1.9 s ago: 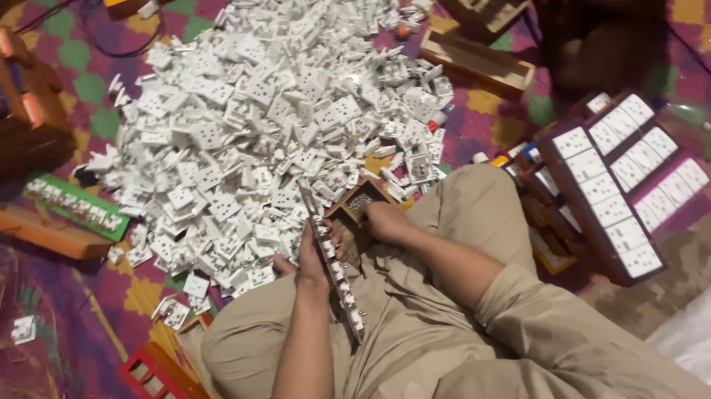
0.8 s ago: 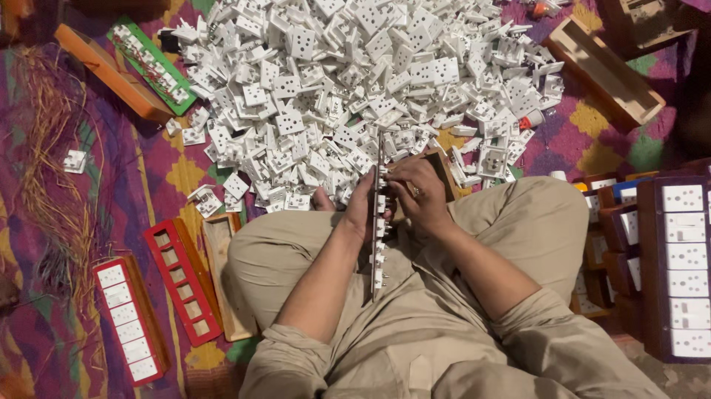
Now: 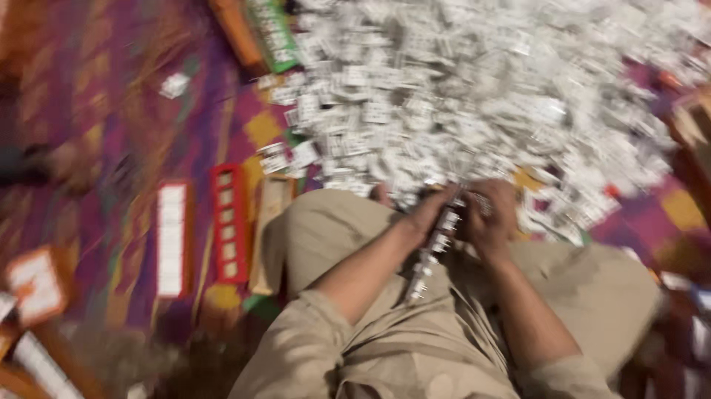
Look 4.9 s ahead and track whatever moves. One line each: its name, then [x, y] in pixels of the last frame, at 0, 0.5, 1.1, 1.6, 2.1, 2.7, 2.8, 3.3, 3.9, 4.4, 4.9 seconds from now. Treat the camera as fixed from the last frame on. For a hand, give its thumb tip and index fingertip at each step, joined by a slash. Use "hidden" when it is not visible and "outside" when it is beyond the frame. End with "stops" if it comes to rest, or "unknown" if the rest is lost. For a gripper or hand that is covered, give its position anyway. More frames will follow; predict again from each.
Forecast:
dark switchboard panel with white sockets: [438, 244] [458, 220] [441, 240] [429, 240] [426, 240] [434, 253] [441, 246] [443, 243] [417, 247] [422, 245] [425, 245]
bunch of small metal screws: [479, 203] [481, 205] [484, 208] [478, 217] [469, 223] hidden hidden hidden hidden hidden hidden
left hand: [453, 183]/[470, 198] [475, 169]/[493, 181] [462, 183]/[477, 192] [442, 191]/[454, 206] [437, 191]/[450, 204] [451, 207]/[455, 207] [456, 203]/[460, 204] [457, 200]/[459, 204] [432, 205]/[439, 206] [435, 204]/[440, 204] [437, 203]/[441, 204]
right hand: [467, 194]/[471, 189] [486, 180]/[489, 182] [473, 202]/[475, 194] [472, 212]/[474, 201] [463, 215]/[469, 202] [470, 227]/[471, 230] [475, 224]/[475, 228] [477, 225]/[479, 224] [453, 224]/[454, 220] [456, 223]/[455, 222] [459, 224]/[460, 222]

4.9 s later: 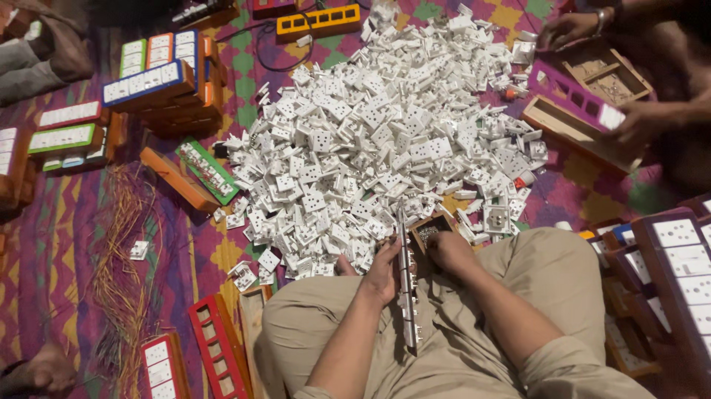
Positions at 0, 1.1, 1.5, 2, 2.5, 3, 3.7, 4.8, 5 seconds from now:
dark switchboard panel with white sockets: [407, 279] [412, 275] [416, 275] [421, 277] [412, 273] [409, 272] [405, 269] stops
left hand: [398, 239]/[404, 239] [404, 237]/[408, 236] [408, 235]/[413, 234] [411, 237]/[418, 235] [402, 235]/[408, 236] [399, 233]/[406, 235] [390, 232]/[403, 229] stops
right hand: [427, 248]/[427, 247] [418, 246]/[421, 247] [418, 248]/[422, 251] [415, 250]/[419, 250] [418, 247]/[422, 242] [417, 246]/[421, 238] [419, 237]/[422, 233] [414, 234]/[411, 227] [406, 238]/[405, 229]

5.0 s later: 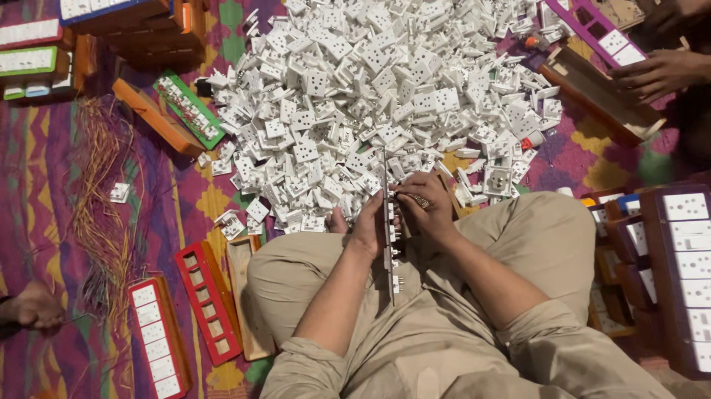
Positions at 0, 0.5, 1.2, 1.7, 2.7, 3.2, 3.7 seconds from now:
left hand: [379, 192]/[393, 189] [385, 192]/[398, 194] [390, 189]/[403, 195] [392, 192]/[404, 196] stops

